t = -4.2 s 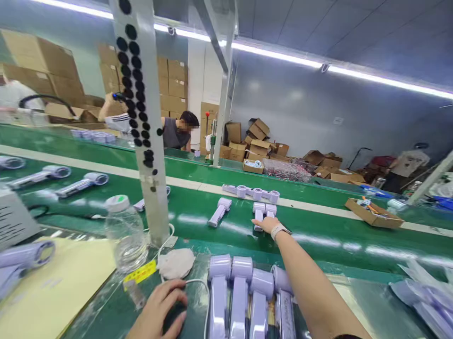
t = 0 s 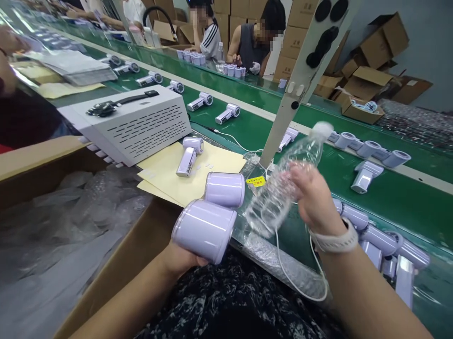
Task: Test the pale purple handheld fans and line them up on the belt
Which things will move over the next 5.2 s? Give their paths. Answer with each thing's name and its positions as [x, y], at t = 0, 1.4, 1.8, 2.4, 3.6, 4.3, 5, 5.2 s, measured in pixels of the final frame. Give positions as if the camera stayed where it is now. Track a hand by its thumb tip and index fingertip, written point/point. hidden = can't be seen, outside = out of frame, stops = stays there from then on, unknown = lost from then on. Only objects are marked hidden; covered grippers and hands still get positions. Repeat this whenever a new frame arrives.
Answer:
pale purple handheld fan: hidden [220, 237] [241, 248] [284, 272] [240, 210] [243, 211] [247, 204] [252, 201]
pale purple handheld fan: hidden [234, 200] [250, 207] [281, 222] [259, 204] [263, 210] [264, 204] [274, 196]
pale purple handheld fan: [366, 175] [366, 175] [366, 175] [366, 175] hidden [352, 157] [311, 194] [311, 194]
pale purple handheld fan: [287, 138] [287, 138] [287, 138] [287, 138] [287, 138] [344, 148] [291, 193] [291, 193]
clear plastic water bottle: [287, 182] [256, 146] [260, 143] stops
off-white wiping cloth: [283, 186] [283, 186] [285, 182] [301, 221] [267, 207] stops
white charging cable: [304, 294] [304, 294] [304, 294] [304, 294] [304, 294] [304, 294] [278, 235] [320, 235]
right hand: [282, 169]/[284, 166] [258, 162]/[265, 157] [290, 185]/[294, 194] [294, 227]/[281, 194] unknown

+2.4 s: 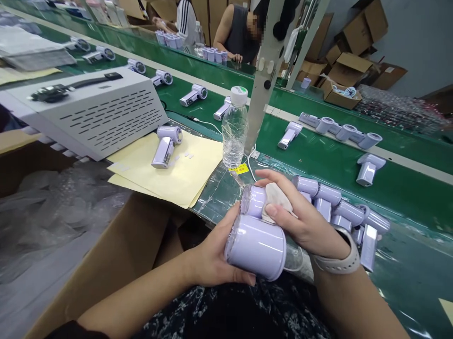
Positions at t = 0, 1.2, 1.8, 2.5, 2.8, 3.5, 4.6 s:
pale purple handheld fan: [256, 249] [217, 195] [223, 197] [224, 190] [224, 184] [233, 183] [204, 170]
pale purple handheld fan: [255, 202] [237, 189] [243, 195] [242, 188] [247, 178] [257, 176] [225, 166]
pale purple handheld fan: [369, 168] hidden [328, 142] [283, 175] stops
pale purple handheld fan: [289, 135] [289, 135] [316, 130] [263, 174] stops
off-white wiping cloth: [277, 202] [250, 193] stops
white charging cable: [294, 270] [294, 270] [294, 270] [259, 218] [294, 213] [294, 240] [292, 232]
left hand: [260, 304]/[264, 205] [211, 191]/[230, 193] [211, 184]/[229, 198] [208, 173]/[233, 190] [204, 175]/[235, 189] [210, 174]/[249, 192] [179, 165]/[219, 177]

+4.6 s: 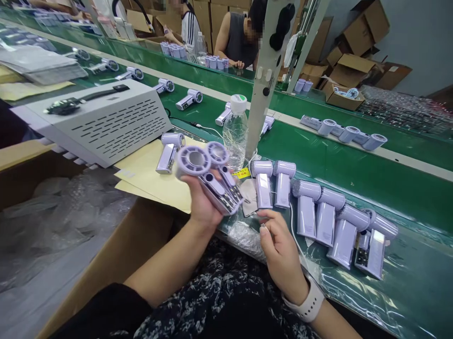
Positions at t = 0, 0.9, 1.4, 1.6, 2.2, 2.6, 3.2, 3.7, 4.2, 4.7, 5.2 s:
pale purple handheld fan: [204, 177] [221, 232] [233, 248] [235, 249] [206, 224] [255, 195] [296, 214] [295, 224] [283, 218] [294, 223] [290, 221]
pale purple handheld fan: [225, 172] [246, 235] [256, 264] [257, 266] [230, 218] [313, 211] [344, 237] [341, 240] [335, 244] [334, 240] [341, 242]
off-white wiping cloth: [248, 197] [260, 210] [267, 218] [263, 224] [257, 176] [274, 183] stops
white charging cable: [294, 237] [295, 277] stops
left hand: [180, 173]/[219, 183] [196, 210]/[233, 246] [225, 209]/[245, 260] [231, 210]/[247, 261] [194, 208]/[222, 228] [252, 200]/[259, 203] [310, 241]/[302, 210] [311, 252]/[305, 226] [298, 232]/[289, 217] [308, 238]/[298, 230] [309, 242]/[289, 216]
right hand: [264, 225]/[262, 242] [250, 194]/[243, 188] [243, 214]/[223, 184] [233, 232]/[222, 205] [260, 173]/[268, 152] [301, 233]/[295, 214] [336, 251]/[320, 236] [334, 255]/[320, 237] [331, 250]/[316, 242] [337, 249]/[316, 237] [344, 250]/[326, 240]

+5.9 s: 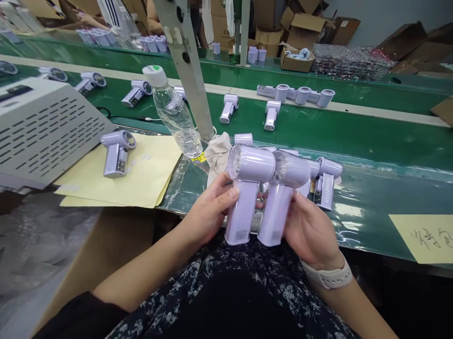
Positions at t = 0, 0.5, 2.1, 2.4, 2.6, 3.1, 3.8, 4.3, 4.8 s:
pale purple handheld fan: [245, 190] [243, 194] hidden [238, 169] [250, 180] [304, 185] [396, 171] [426, 167] [426, 167]
pale purple handheld fan: [282, 195] [288, 200] hidden hidden hidden [338, 185] [440, 168] outside hidden
pale purple handheld fan: [272, 114] [272, 114] [272, 114] [272, 114] [272, 114] [272, 114] [272, 114] [303, 75] hidden
pale purple handheld fan: [228, 107] [228, 107] [228, 107] [228, 107] [228, 107] [228, 107] [228, 107] [228, 107] [214, 66]
off-white wiping cloth: [218, 156] [218, 156] [218, 156] [218, 156] [218, 156] [218, 156] [218, 156] [218, 156] [203, 151]
left hand: [244, 192]/[245, 177] [243, 189]/[251, 190] unknown

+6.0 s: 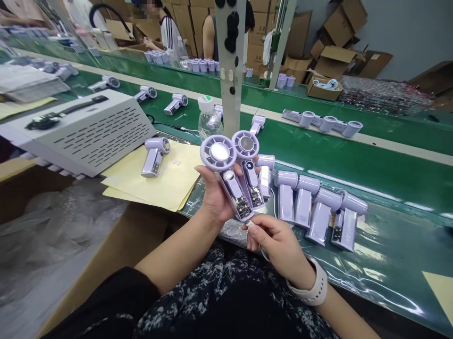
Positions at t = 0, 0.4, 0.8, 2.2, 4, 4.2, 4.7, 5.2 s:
pale purple handheld fan: [249, 166] [256, 171] [250, 169] [203, 161] [250, 183] [295, 188] [341, 204] [339, 205]
pale purple handheld fan: [227, 174] [236, 178] [230, 177] [179, 171] [203, 187] [242, 176] [301, 197] [302, 196]
white charging cable: [265, 254] [276, 215] [272, 208] [270, 254] [272, 261] stops
left hand: [199, 157]/[240, 176] [207, 159]/[243, 184] [204, 168]/[244, 186] [146, 167]/[197, 176] [209, 194]/[217, 174] [244, 189]/[246, 175] [289, 219]/[283, 203] [290, 216]/[283, 202]
right hand: [246, 222]/[244, 234] [252, 223]/[250, 238] [254, 215]/[247, 233] [251, 207]/[253, 221] [242, 211]/[244, 194] [291, 206]/[289, 196] [314, 219]/[308, 204] [315, 219]/[306, 206]

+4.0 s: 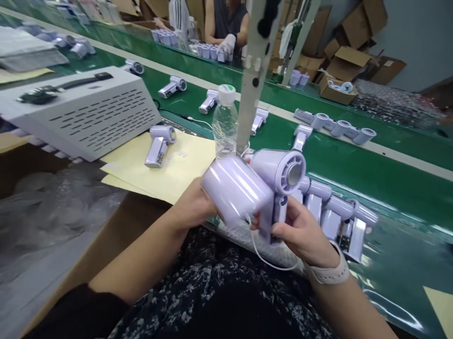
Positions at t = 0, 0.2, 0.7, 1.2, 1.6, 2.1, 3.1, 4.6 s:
pale purple handheld fan: [278, 188] [316, 197] [343, 213] [340, 215] [336, 222] [336, 219] [349, 239] [339, 236]
pale purple handheld fan: [234, 191] [256, 177] [302, 201] [299, 200] [289, 201] [287, 201] [310, 220] [312, 223]
left hand: [230, 196]/[235, 173] [264, 193]/[263, 176] [312, 230]/[302, 211] [312, 226]/[301, 209] [300, 216]/[291, 206] [300, 215]/[292, 203] [317, 220]/[297, 205] [321, 228]/[303, 212]
right hand: [263, 217]/[261, 197] [312, 215]/[308, 203] [336, 230]/[326, 214] [336, 230]/[324, 215] [333, 228]/[318, 220] [335, 225]/[322, 220] [364, 232]/[337, 220] [338, 224]/[328, 216]

